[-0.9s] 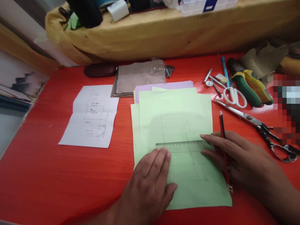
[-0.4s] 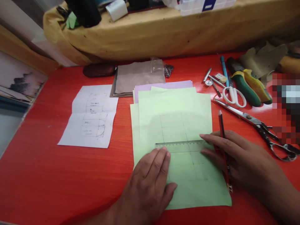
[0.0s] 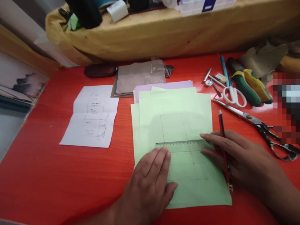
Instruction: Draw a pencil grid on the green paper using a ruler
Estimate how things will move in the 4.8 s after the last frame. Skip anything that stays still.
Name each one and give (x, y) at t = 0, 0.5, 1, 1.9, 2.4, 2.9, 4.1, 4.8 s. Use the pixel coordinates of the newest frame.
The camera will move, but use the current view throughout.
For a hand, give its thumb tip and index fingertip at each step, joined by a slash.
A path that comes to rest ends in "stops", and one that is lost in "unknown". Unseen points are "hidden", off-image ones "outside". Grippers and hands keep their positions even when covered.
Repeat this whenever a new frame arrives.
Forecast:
red pencil with eraser tip: (225, 151) (226, 150) (226, 150) (226, 150) (226, 151) (225, 150) (240, 154) (248, 140)
right hand: (206, 148)/(200, 136) (206, 148)/(200, 136) (206, 148)/(200, 136) (206, 148)/(199, 136) (206, 148)/(199, 136) (206, 147)/(199, 136) (217, 145)/(210, 134) (219, 121)/(193, 129)

